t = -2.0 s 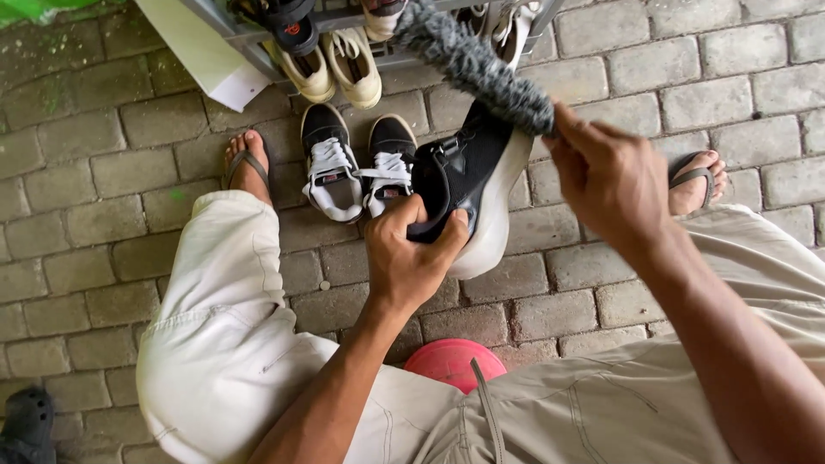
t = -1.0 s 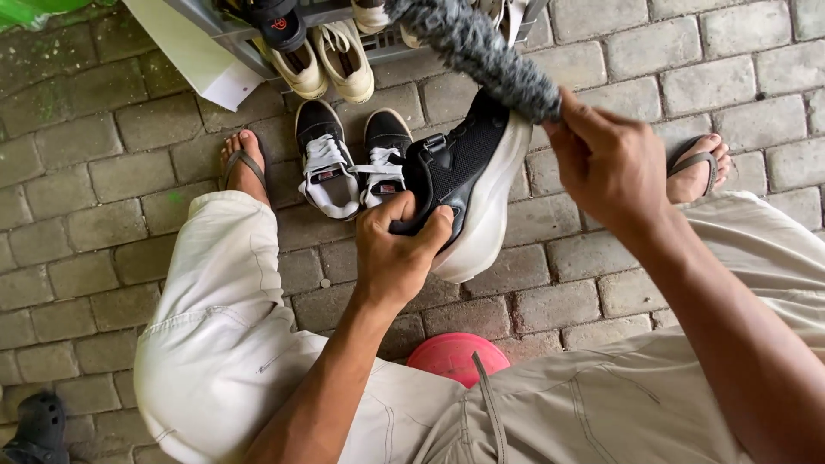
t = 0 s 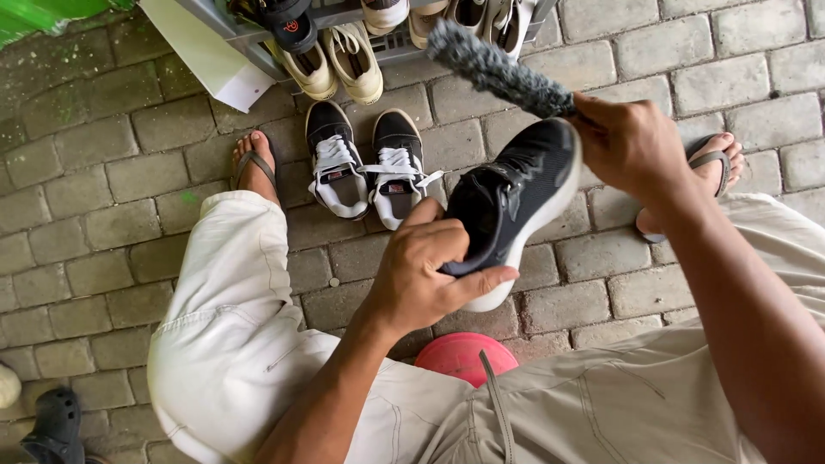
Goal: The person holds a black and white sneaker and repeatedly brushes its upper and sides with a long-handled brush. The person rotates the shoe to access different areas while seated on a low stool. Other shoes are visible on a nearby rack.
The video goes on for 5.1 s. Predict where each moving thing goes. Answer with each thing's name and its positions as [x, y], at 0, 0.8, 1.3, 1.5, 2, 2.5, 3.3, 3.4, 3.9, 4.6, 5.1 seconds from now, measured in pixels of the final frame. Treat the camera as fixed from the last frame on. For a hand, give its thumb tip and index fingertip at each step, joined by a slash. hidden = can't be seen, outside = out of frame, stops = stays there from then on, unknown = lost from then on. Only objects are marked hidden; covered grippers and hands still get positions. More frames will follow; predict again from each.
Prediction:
black sneaker with thick white sole: [513, 206] [537, 103] [467, 129] [446, 124] [422, 140] [410, 147] [449, 162] [474, 199] [488, 213] [427, 173] [465, 205]
grey fluffy duster brush: [505, 75] [712, 24] [609, 42] [385, 163] [395, 129] [423, 102] [401, 159] [430, 98] [466, 67] [455, 100] [431, 123]
left hand: [513, 274]/[441, 276] [468, 199]/[461, 175] [422, 166]/[440, 175] [415, 170]/[439, 178] [403, 167]/[412, 183] [415, 177]/[416, 155] [461, 199]/[453, 195] [466, 203]/[461, 200] [484, 215]/[453, 246] [386, 161]/[407, 197] [437, 190]/[440, 226]
right hand: [572, 114]/[570, 103] [611, 86]/[647, 81] [601, 102]/[592, 131] [493, 200]/[475, 151] [513, 181]/[480, 140] [535, 155]/[492, 128] [523, 192]/[494, 156] [539, 150]/[516, 110] [550, 132]/[535, 88] [570, 170]/[550, 127] [540, 174]/[519, 136]

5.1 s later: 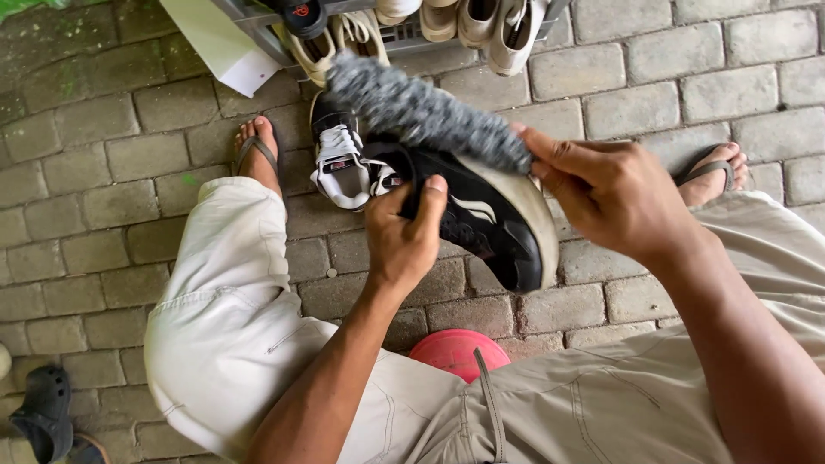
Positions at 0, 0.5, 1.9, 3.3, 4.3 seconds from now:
black sneaker with thick white sole: [467, 200] [494, 215] [490, 213] [512, 197] [480, 180]
grey fluffy duster brush: [436, 116] [447, 62] [449, 71] [476, 77] [450, 87]
left hand: [439, 184]/[441, 220] [469, 209]/[455, 246] [490, 208]/[458, 227] [512, 242]/[493, 250] [506, 219]/[486, 204]
right hand: [544, 171]/[524, 132] [541, 134]/[532, 99] [546, 157]/[537, 106] [561, 135]/[552, 100] [522, 175]/[522, 123]

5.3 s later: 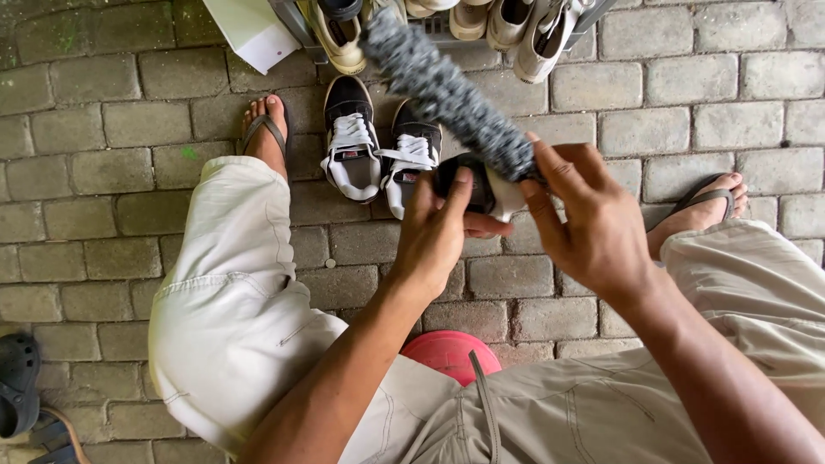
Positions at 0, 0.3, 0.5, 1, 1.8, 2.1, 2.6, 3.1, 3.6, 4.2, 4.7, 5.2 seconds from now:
black sneaker with thick white sole: [477, 187] [415, 146] [440, 143] [474, 164] [477, 160] [412, 141] [487, 176] [440, 153] [469, 196] [443, 167] [448, 155] [462, 144]
grey fluffy duster brush: [456, 103] [432, 138] [445, 120] [456, 104] [464, 117] [452, 145] [453, 101] [443, 135] [441, 115] [476, 123] [477, 129] [494, 107]
left hand: [468, 173]/[471, 176] [397, 136]/[413, 149] [429, 149]/[446, 156] [488, 178]/[494, 161] [468, 174]/[497, 153] [414, 151]/[435, 149] [458, 174]/[489, 186] [396, 151]/[432, 166] [472, 182]/[491, 188] [477, 186]/[489, 186] [492, 192]/[489, 167] [500, 200]/[502, 181]
right hand: [529, 186]/[533, 131] [521, 206]/[509, 161] [518, 208]/[517, 162] [519, 206]/[523, 157] [528, 215]/[530, 168] [522, 235]/[522, 195] [516, 208]/[530, 160] [509, 215]/[506, 174] [510, 208]/[508, 150] [536, 219]/[537, 171] [538, 224]/[536, 174] [549, 209]/[548, 161]

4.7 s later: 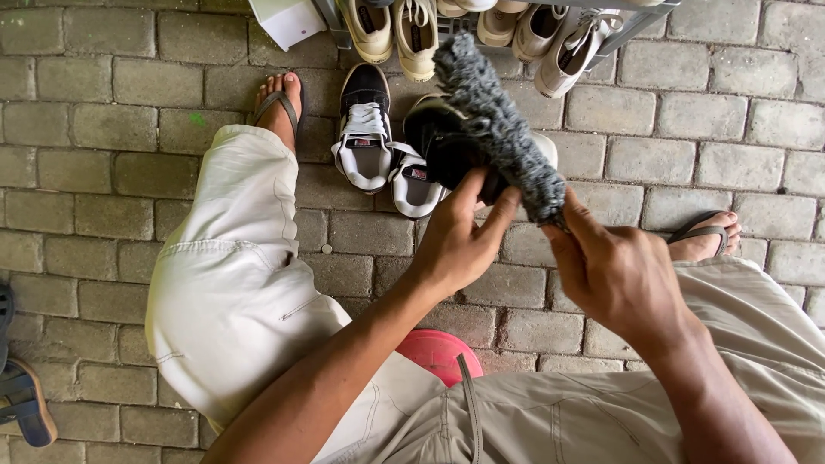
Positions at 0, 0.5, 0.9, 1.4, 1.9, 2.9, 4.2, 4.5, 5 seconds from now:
black sneaker with thick white sole: [474, 152] [489, 144] [477, 139] [492, 142] [466, 114] [453, 143] [489, 143] [479, 145] [496, 160]
grey fluffy duster brush: [505, 131] [525, 111] [542, 104] [481, 122] [481, 121] [508, 118] [530, 113] [514, 116] [537, 102]
left hand: [514, 194]/[511, 171] [521, 203]/[522, 186] [493, 166]/[506, 155] [491, 172]/[515, 163] [450, 131]/[473, 111] [491, 168]/[473, 154] [508, 183]/[489, 201] [498, 183]/[485, 197] [504, 160]/[501, 194]
right hand: [553, 233]/[556, 183] [565, 219]/[570, 172] [573, 218]/[587, 173] [533, 228]/[539, 179] [527, 231]/[536, 183] [543, 221]/[560, 170] [561, 212]/[569, 173] [553, 228]/[556, 185] [558, 212]/[579, 166]

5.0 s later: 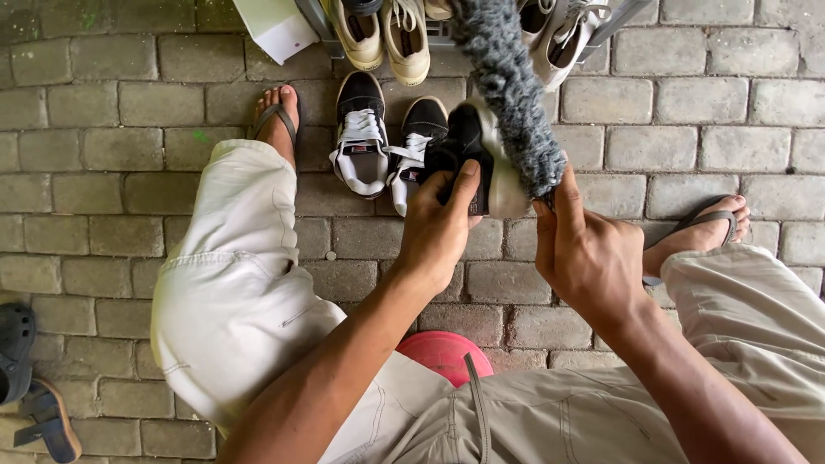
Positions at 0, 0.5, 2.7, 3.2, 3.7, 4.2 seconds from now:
black sneaker with thick white sole: [477, 157] [427, 157] [398, 133] [441, 117] [483, 141] [494, 156]
grey fluffy duster brush: [513, 97] [458, 141] [521, 132] [529, 105] [557, 78] [498, 137]
left hand: [483, 157]/[485, 190] [401, 130]/[424, 152] [354, 138]/[388, 133] [411, 118]/[432, 136] [488, 200]/[474, 213] [501, 202]/[470, 235]
right hand: [543, 205]/[561, 157] [533, 216]/[534, 181] [498, 218]/[498, 235] [531, 193]/[526, 215] [600, 166]/[615, 172] [576, 199]/[583, 204]

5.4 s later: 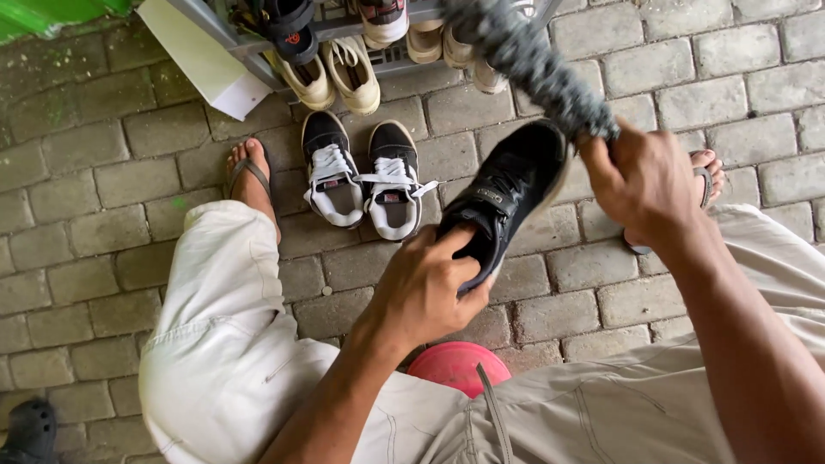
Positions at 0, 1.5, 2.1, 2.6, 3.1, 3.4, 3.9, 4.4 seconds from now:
black sneaker with thick white sole: [505, 200] [415, 175] [423, 182] [437, 185] [445, 190] [451, 196] [444, 191] [444, 191]
grey fluffy duster brush: [535, 67] [413, 136] [454, 105] [414, 174] [451, 104] [443, 117] [416, 161] [451, 106]
left hand: [492, 279]/[473, 276] [427, 192]/[439, 188] [442, 201]/[447, 235] [456, 207]/[452, 238] [461, 213]/[453, 252] [463, 206]/[455, 249] [467, 213]/[464, 245] [459, 211]/[457, 246]
right hand: [587, 139]/[607, 175] [511, 188]/[508, 152] [526, 160]/[520, 124] [511, 189]/[501, 160] [524, 161]/[518, 132] [511, 175]/[508, 143] [511, 185]/[505, 159] [520, 162]/[518, 135]

